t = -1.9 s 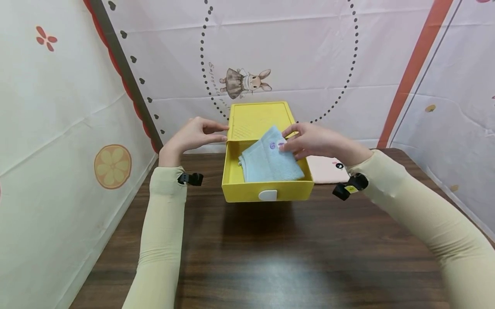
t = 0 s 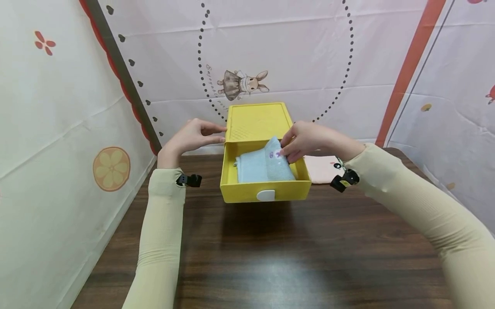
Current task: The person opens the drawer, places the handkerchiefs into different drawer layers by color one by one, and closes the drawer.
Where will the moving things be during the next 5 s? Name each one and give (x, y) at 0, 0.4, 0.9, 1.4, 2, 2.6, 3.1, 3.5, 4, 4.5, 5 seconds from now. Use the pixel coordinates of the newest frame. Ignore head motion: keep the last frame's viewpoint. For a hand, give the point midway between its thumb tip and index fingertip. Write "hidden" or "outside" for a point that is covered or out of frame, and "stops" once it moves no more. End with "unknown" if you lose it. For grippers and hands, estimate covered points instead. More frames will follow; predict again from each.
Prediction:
right hand: (278, 152) (283, 151) (286, 146) (289, 145) (296, 154) (297, 174) (295, 187) (293, 197) (287, 207) (276, 211) (273, 210)

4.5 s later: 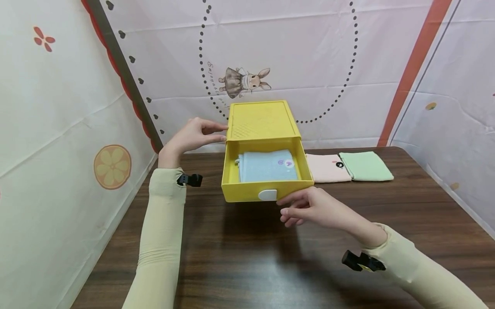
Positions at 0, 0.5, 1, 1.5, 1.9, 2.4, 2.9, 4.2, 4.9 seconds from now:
yellow drawer with white handle: (268, 191) (268, 191) (269, 188) (267, 182) (267, 176) (266, 169) (265, 163) (264, 153) (264, 150)
right hand: (277, 211) (275, 210) (274, 205) (271, 197) (269, 189) (269, 180) (267, 173) (264, 162) (264, 158)

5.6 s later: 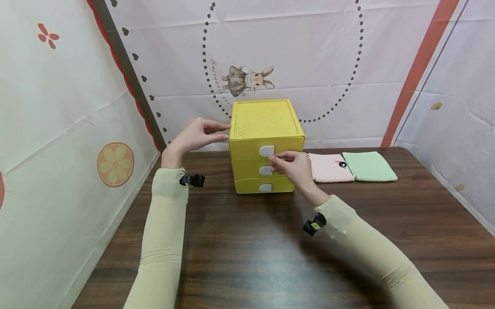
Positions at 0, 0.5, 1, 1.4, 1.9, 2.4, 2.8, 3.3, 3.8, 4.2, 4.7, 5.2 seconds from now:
yellow drawer with white handle: (265, 169) (265, 169) (265, 169) (265, 169) (265, 169) (266, 169) (266, 170) (267, 173) (267, 179) (267, 183) (268, 188) (268, 191)
right hand: (267, 157) (267, 156) (269, 160) (271, 168) (269, 174) (268, 174) (268, 175) (269, 180) (270, 186) (270, 190) (271, 196) (271, 200)

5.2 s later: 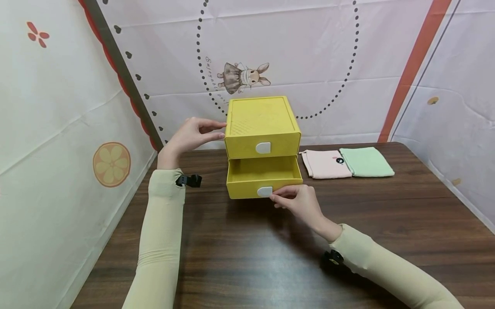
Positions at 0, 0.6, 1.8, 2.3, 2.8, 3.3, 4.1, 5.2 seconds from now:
yellow drawer with white handle: (265, 189) (265, 195) (266, 205) stops
right hand: (268, 198) (269, 204) (271, 216) (272, 220) (273, 224) (283, 227) (307, 212) (333, 173)

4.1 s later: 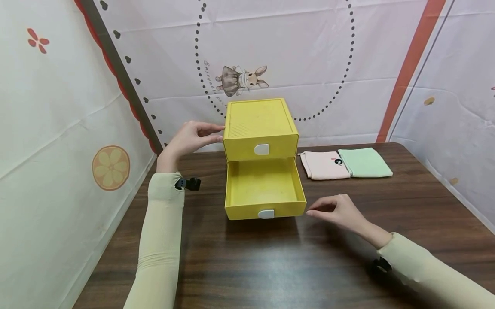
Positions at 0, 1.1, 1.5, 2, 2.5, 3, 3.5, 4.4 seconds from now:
right hand: (306, 213) (332, 174) (342, 167) (354, 162) (368, 156) (379, 156) (386, 159) (386, 160)

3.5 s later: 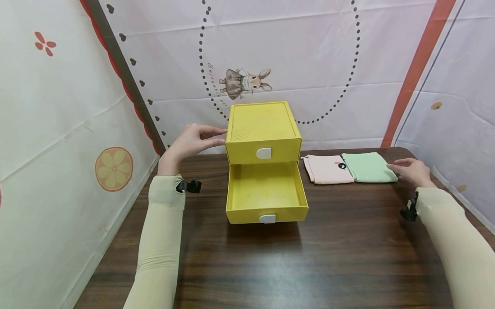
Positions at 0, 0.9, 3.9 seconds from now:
light green folded handkerchief: (370, 167) (370, 168) (385, 163)
right hand: (392, 164) (391, 165) (402, 156)

